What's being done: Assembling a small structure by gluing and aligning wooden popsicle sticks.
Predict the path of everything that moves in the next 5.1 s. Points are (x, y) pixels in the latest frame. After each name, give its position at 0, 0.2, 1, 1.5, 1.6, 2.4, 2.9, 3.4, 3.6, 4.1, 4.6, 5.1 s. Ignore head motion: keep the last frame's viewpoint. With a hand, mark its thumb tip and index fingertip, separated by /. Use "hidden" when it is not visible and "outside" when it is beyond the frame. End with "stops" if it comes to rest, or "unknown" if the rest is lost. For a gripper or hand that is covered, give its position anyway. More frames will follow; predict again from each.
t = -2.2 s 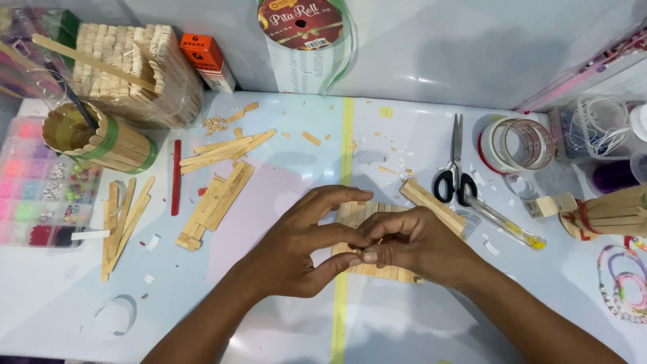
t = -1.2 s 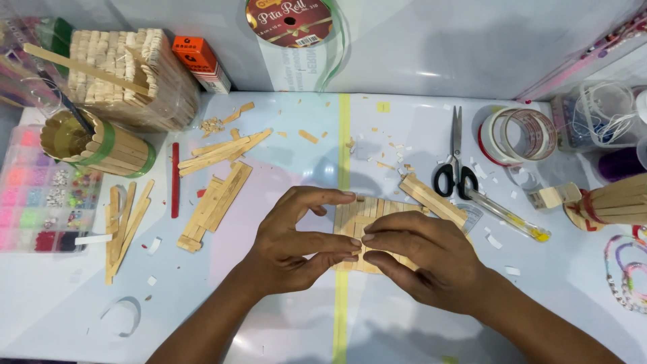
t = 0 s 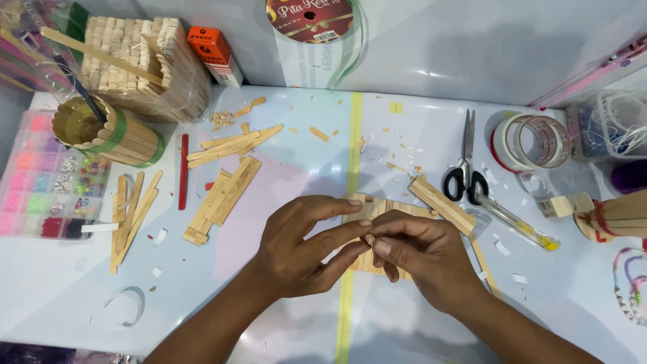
left hand: (365, 237)/(364, 224) (366, 240)/(366, 226) (362, 239)/(362, 235) (362, 239)/(362, 235) (362, 240)/(363, 235) (357, 239)/(364, 242) (358, 238)/(365, 241) (366, 249)/(370, 231) (364, 240)/(363, 238) (366, 242)/(363, 242) (367, 248)/(362, 249) (366, 245)/(364, 243)
right hand: (378, 245)/(366, 237) (377, 245)/(367, 238) (378, 242)/(368, 234) (377, 248)/(369, 237) (378, 247)/(369, 237) (375, 248)/(366, 244) (374, 247)/(370, 252) (377, 247)/(370, 248) (377, 248)/(368, 248) (379, 246)/(369, 252) (372, 252)/(366, 250) (374, 250)/(366, 247)

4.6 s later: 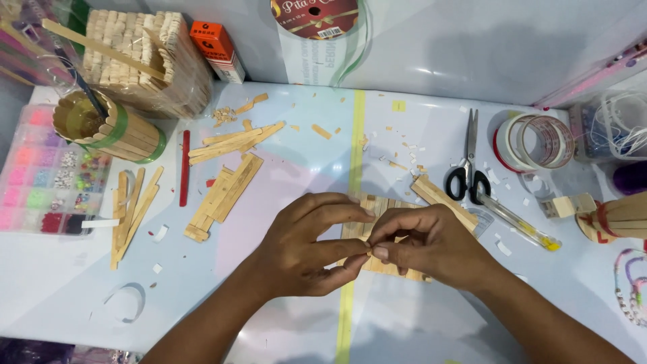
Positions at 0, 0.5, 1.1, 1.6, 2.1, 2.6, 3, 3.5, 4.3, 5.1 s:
small cut wooden stick piece: (369, 248) (368, 246) (358, 251) (363, 247) (368, 243) (372, 240) (368, 234) (369, 240) (368, 240) hidden
left hand: (368, 248)/(363, 249) (367, 245)/(365, 242) (356, 257)/(358, 249) (358, 271)/(362, 257) (360, 267)/(365, 256) (359, 254)/(370, 230) (361, 237)/(365, 222) (361, 241)/(367, 231) (360, 241)/(366, 232) (338, 258)/(338, 238)
right hand: (373, 252)/(367, 249) (375, 250)/(367, 247) (368, 261)/(363, 246) (376, 256)/(363, 260) (380, 256)/(362, 262) (384, 244)/(375, 237) (376, 234)/(370, 237) (378, 237)/(369, 240) (377, 241)/(367, 240) (391, 270)/(386, 263)

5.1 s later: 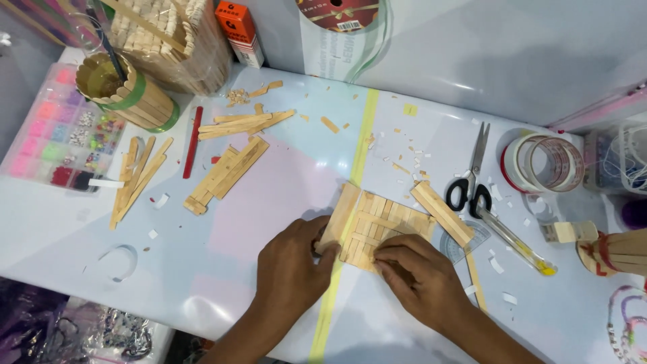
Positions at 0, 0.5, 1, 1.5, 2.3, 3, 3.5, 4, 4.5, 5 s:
narrow popsicle stick wall panel: (338, 218) (347, 220) (356, 218) (361, 222) (355, 219) (352, 219) stops
left hand: (329, 248)/(332, 229) (336, 245)/(343, 227) (344, 243)/(346, 225) (348, 261)/(355, 227) (344, 262)/(352, 234) (345, 261)/(353, 235) (342, 261)/(350, 241) (344, 263)/(349, 242) (342, 265)/(349, 247) (342, 266)/(348, 241)
right hand: (379, 266)/(375, 258) (377, 263)/(376, 256) (377, 261)/(375, 255) (376, 260)/(375, 253) (371, 255)/(370, 247) stops

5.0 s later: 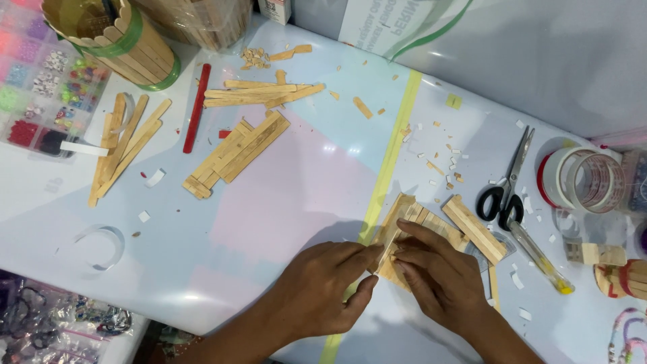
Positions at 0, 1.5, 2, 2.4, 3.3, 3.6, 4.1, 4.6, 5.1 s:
small cut wooden stick piece: (392, 258) hidden hidden (400, 252) (403, 251) (387, 263) hidden hidden hidden
left hand: (371, 279)/(381, 252) (384, 255)/(400, 210) (384, 250)/(402, 212) (384, 250)/(402, 216) (384, 250)/(402, 213) (388, 251)/(411, 212) (387, 248)/(407, 211) stops
right hand: (401, 262)/(398, 255) (403, 262)/(399, 255) (404, 261)/(401, 254) (409, 260)/(408, 250) (413, 261)/(411, 249) (393, 273)/(393, 264) (385, 271)/(383, 266) (378, 269)/(381, 265) (376, 269)/(377, 265)

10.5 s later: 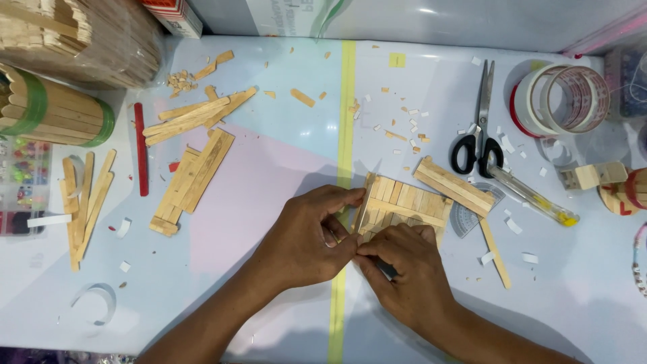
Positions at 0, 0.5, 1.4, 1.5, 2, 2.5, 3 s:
left hand: (354, 239)/(368, 192) (354, 239)/(368, 192) (355, 241)/(371, 194) (357, 240)/(370, 194) (358, 239)/(370, 193) (360, 240)/(369, 194) (341, 232)/(341, 241)

